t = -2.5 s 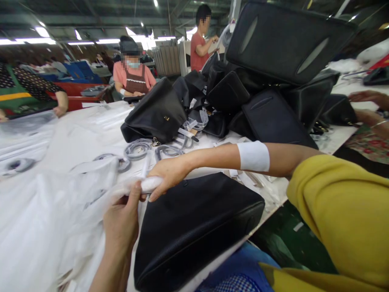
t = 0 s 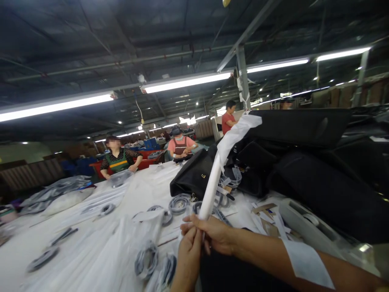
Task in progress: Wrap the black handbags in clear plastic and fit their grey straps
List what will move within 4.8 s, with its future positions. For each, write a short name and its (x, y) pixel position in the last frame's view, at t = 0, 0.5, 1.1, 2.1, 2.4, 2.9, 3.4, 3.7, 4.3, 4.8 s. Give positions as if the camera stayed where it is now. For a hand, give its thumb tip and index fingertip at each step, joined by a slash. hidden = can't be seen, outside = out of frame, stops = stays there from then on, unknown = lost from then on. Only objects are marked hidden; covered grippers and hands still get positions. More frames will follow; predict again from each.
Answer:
black handbag: (243, 272) (243, 272) (243, 272) (243, 272) (243, 272) (243, 272) (237, 258) (237, 271) (244, 276) outside
white foam roll in a long clear plastic sleeve: (214, 178) (203, 193) (205, 190) (213, 196) (212, 203) (241, 281) outside outside outside outside
left hand: (202, 225)/(207, 232) (203, 226)/(207, 246) (208, 237)/(212, 255) (203, 214)/(203, 214) (189, 217)/(191, 210) (201, 290)/(206, 288) outside outside outside/(229, 285) outside/(246, 282)
right hand: (189, 214)/(186, 226) (196, 214)/(193, 232) (202, 201)/(202, 206) (189, 247)/(191, 262) (238, 195)/(230, 183) (281, 259)/(272, 258) outside/(293, 270) (291, 284)/(285, 272) (278, 269)/(273, 257) outside

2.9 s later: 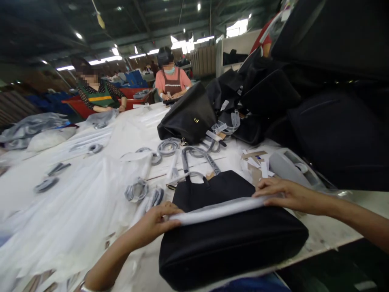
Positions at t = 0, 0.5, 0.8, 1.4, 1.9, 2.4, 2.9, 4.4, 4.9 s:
black handbag: (231, 231) (223, 209) (219, 213) (225, 219) (234, 233) (233, 241) (237, 242) (260, 261) outside
white foam roll in a long clear plastic sleeve: (219, 211) (219, 224) (137, 253) (137, 253) (301, 249) (302, 224) (303, 220) hidden hidden
left hand: (181, 221)/(187, 217) (163, 286)/(173, 229) (177, 236)/(177, 236) (195, 227)/(208, 211) (224, 229)/(222, 210) (223, 230)/(223, 211) (224, 231)/(223, 210) (237, 238)/(225, 204) unknown
right hand: (263, 202)/(253, 199) (299, 239)/(269, 207) (260, 212)/(256, 202) (253, 202)/(250, 193) (295, 235)/(286, 238) (285, 209)/(276, 212) (281, 214)/(269, 205) unknown

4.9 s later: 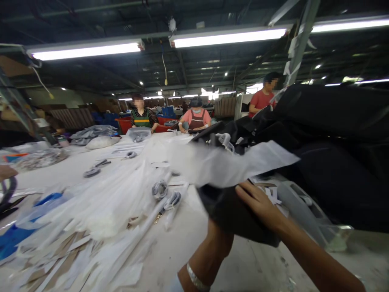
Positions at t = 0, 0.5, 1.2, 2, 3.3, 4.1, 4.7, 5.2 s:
black handbag: (234, 199) (224, 232) (228, 238) (225, 234) (235, 233) (233, 240) stops
white foam roll in a long clear plastic sleeve: hidden (154, 261) (154, 261) (161, 257) hidden (252, 236) (268, 221) (274, 215)
right hand: (226, 195)/(222, 184) (205, 232)/(202, 218) (209, 247)/(203, 227) (208, 249)/(200, 229) (209, 247)/(201, 233) (206, 249)/(206, 237) (207, 252)/(203, 236) (223, 223)/(218, 230)

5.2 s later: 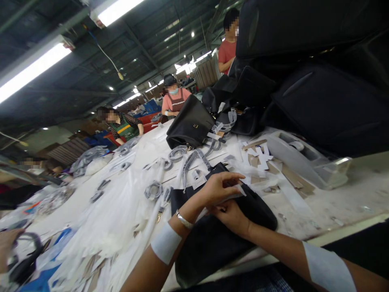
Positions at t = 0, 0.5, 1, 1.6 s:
white foam roll in a long clear plastic sleeve: (238, 190) (214, 199) (212, 208) (217, 208)
left hand: (240, 189)/(242, 175) (210, 225)/(214, 207) (207, 225)/(214, 205) (215, 224)/(225, 205)
right hand: (207, 206)/(207, 213) (209, 203)/(212, 207) (224, 201)/(229, 205) (248, 193)/(249, 199)

